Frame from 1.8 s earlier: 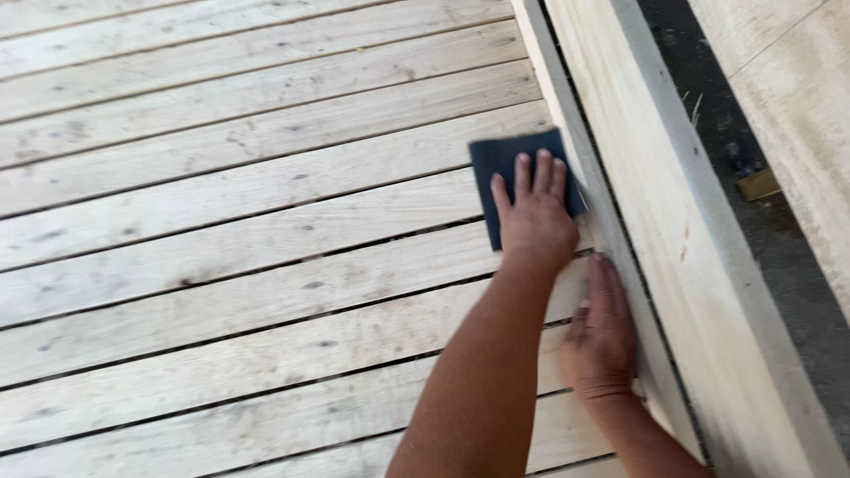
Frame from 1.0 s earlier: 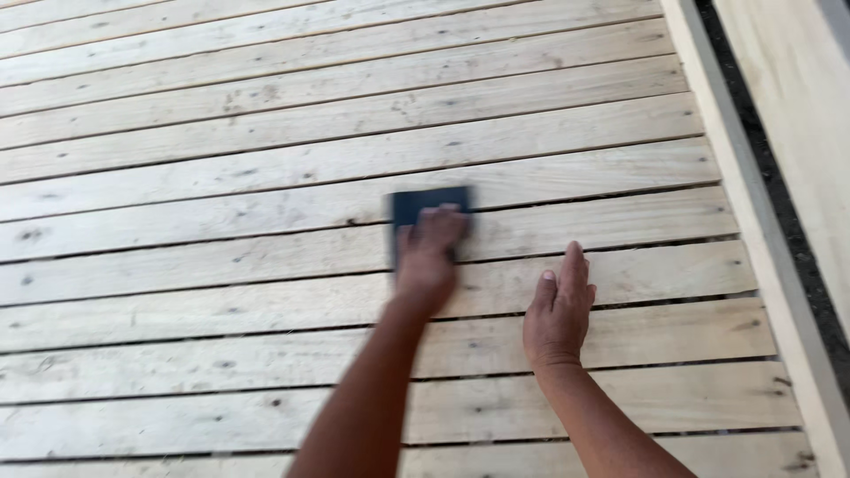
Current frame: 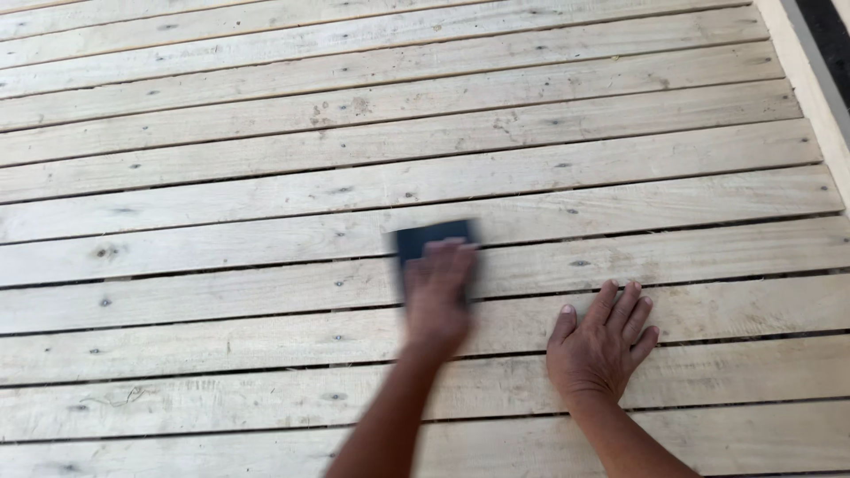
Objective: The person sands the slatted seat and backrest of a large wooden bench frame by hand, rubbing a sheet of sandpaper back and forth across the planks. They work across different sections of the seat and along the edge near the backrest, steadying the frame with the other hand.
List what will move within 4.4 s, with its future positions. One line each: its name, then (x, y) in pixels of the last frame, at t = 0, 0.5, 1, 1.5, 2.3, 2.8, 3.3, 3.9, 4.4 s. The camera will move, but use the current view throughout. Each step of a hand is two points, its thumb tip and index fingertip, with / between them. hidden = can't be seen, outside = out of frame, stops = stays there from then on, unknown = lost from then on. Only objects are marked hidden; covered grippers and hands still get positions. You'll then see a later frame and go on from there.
dark folded sandpaper sheet: (437, 264) (467, 281) (507, 295) (488, 275) (411, 272) (479, 294) (342, 279) (349, 295) (345, 312)
left hand: (445, 293)/(471, 237) (476, 324)/(501, 266) (527, 329)/(538, 274) (527, 310)/(515, 249) (418, 305)/(439, 249) (485, 325)/(504, 263) (387, 305)/(370, 256) (383, 315)/(369, 263) (374, 341)/(372, 279)

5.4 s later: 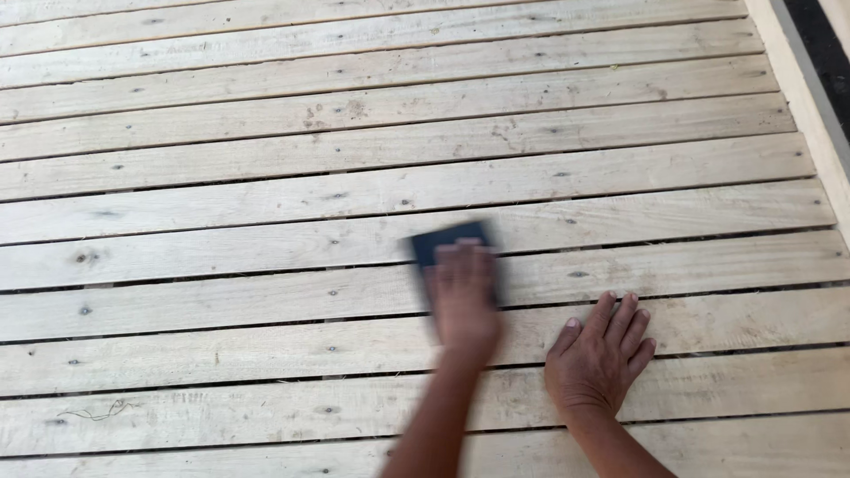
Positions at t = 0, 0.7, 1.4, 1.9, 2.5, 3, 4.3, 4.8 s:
dark folded sandpaper sheet: (456, 272) (496, 283) (513, 279) (521, 275) (574, 287) (503, 296) (388, 291) (379, 294)
left hand: (478, 305)/(481, 237) (517, 326)/(523, 271) (524, 320)/(541, 271) (535, 305)/(543, 250) (590, 327)/(607, 276) (525, 332)/(528, 272) (435, 297)/(421, 256) (425, 303)/(411, 260)
right hand: (574, 321)/(616, 293) (571, 322)/(615, 293) (576, 330)/(595, 291) (662, 325)/(697, 296) (641, 328)/(685, 296) (637, 325)/(677, 296) (642, 323)/(683, 294) (650, 318)/(692, 286)

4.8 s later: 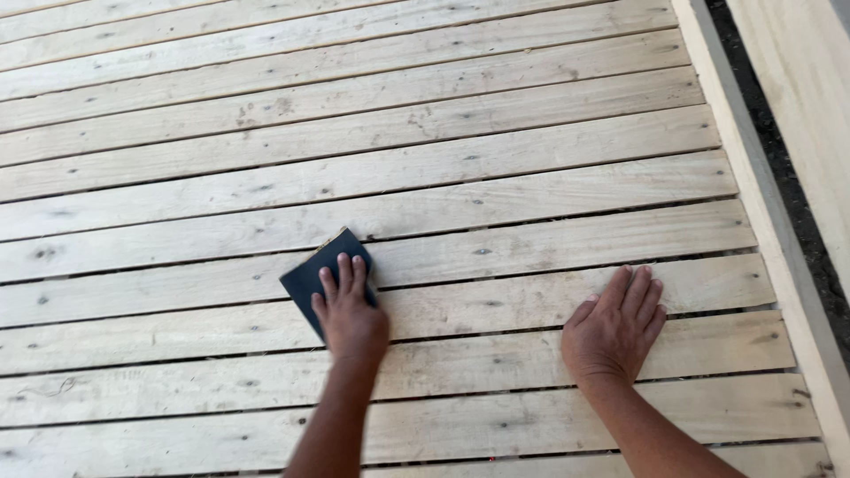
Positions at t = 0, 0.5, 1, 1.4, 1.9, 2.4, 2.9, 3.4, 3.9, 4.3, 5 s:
dark folded sandpaper sheet: (328, 281) (277, 286) (352, 248) (391, 255) (286, 265) (166, 273) (132, 282) (293, 289) (329, 285) (234, 302) (451, 313)
left hand: (375, 289)/(359, 248) (327, 293)/(314, 253) (372, 275)/(387, 227) (410, 285)/(416, 235) (311, 295)/(311, 240) (213, 270)/(181, 234) (182, 279)/(159, 243) (297, 331)/(315, 274) (349, 317)/(351, 260) (278, 307)/(254, 267) (478, 351)/(478, 289)
right hand: (591, 297)/(631, 264) (600, 289)/(638, 259) (631, 276)/(666, 243) (463, 282)/(487, 248) (381, 275)/(407, 237) (390, 284)/(419, 245) (398, 285)/(426, 246) (399, 284)/(423, 245) (389, 283)/(410, 242) (540, 298)/(602, 278) (564, 318)/(606, 283)

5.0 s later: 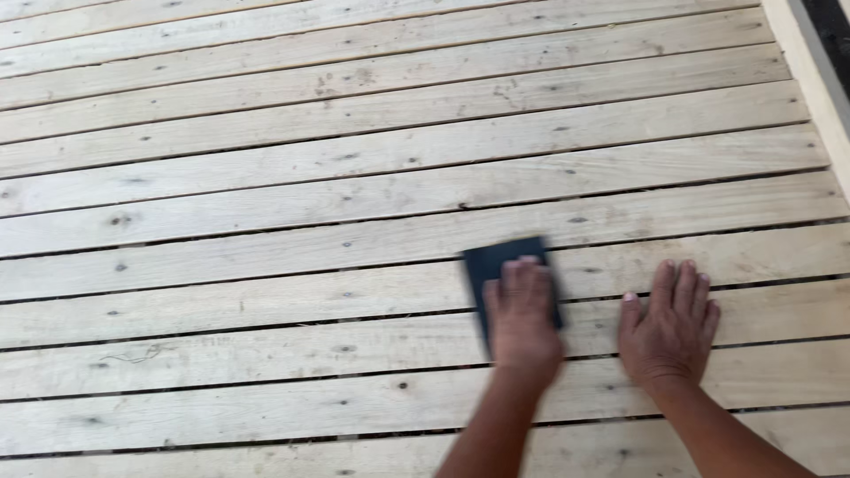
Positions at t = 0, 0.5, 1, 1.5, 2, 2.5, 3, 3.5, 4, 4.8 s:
dark folded sandpaper sheet: (511, 292) (443, 287) (422, 288) (446, 285) (517, 295) (576, 275) (650, 249) (666, 248) (666, 261) (711, 277)
left hand: (540, 330)/(539, 269) (475, 322)/(468, 264) (443, 319)/(451, 269) (442, 337)/(482, 284) (502, 346)/(551, 290) (573, 326)/(609, 270) (661, 294)/(686, 235) (684, 290)/(710, 236) (699, 305)/(713, 253) (738, 322)/(757, 265)
right hand: (626, 298)/(669, 263) (610, 300)/(656, 265) (605, 305)/(649, 269) (607, 310)/(650, 274) (615, 318)/(651, 281) (626, 320)/(648, 281) (707, 323)/(742, 293) (697, 323)/(735, 292) (689, 324)/(726, 292) (755, 351)/(789, 311)

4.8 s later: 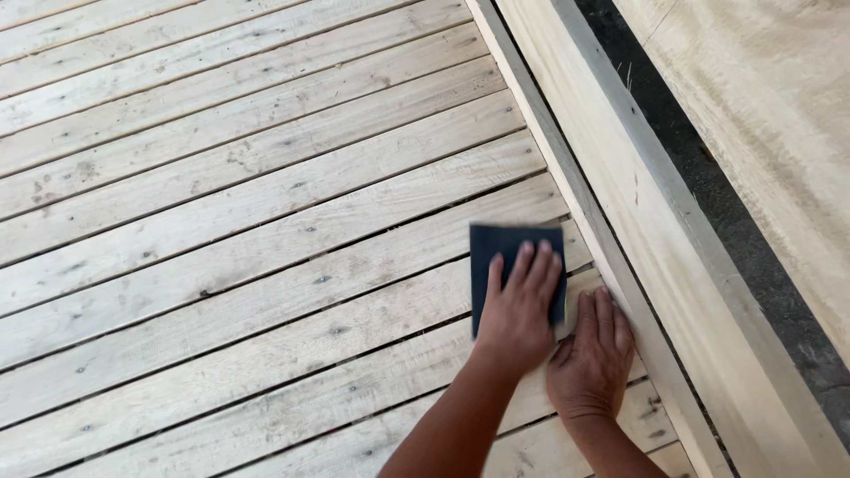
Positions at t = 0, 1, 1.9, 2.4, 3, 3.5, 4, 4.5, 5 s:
dark folded sandpaper sheet: (518, 276) (540, 271) (453, 270) (377, 293) (460, 246) (412, 279) (475, 246) (548, 218) (566, 250)
left hand: (546, 315)/(551, 256) (571, 319)/(586, 268) (486, 300)/(483, 236) (415, 311)/(408, 266) (340, 262)/(310, 237) (326, 294)/(292, 262) (330, 300)/(294, 266) stops
right hand: (572, 335)/(590, 291) (552, 333)/(588, 291) (575, 331)/(595, 290) (578, 312)/(596, 276) (462, 278)/(467, 244) (389, 332)/(375, 292) (453, 286)/(452, 244) (507, 249)/(521, 206) (558, 282)/(547, 246)

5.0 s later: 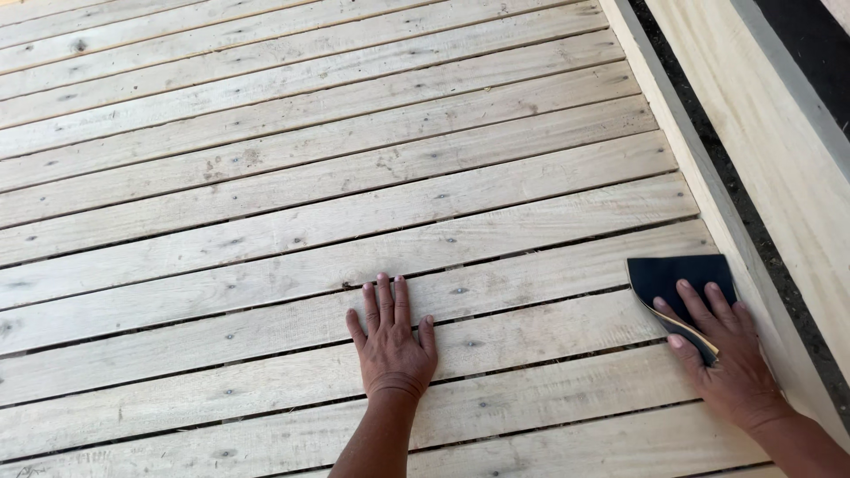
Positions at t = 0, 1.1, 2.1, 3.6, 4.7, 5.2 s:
dark folded sandpaper sheet: (683, 299) (687, 295) (584, 318) (686, 280) (603, 290) (413, 300)
left hand: (427, 315)/(397, 276) (426, 314)/(395, 276) (430, 312)/(400, 274) (433, 312)/(402, 275) (386, 328)/(358, 288) (352, 322)/(399, 310)
right hand: (670, 331)/(660, 291) (683, 329)/(668, 297) (561, 356)/(554, 315) (647, 311)/(654, 270) (563, 314)/(574, 275) (458, 302)/(423, 285)

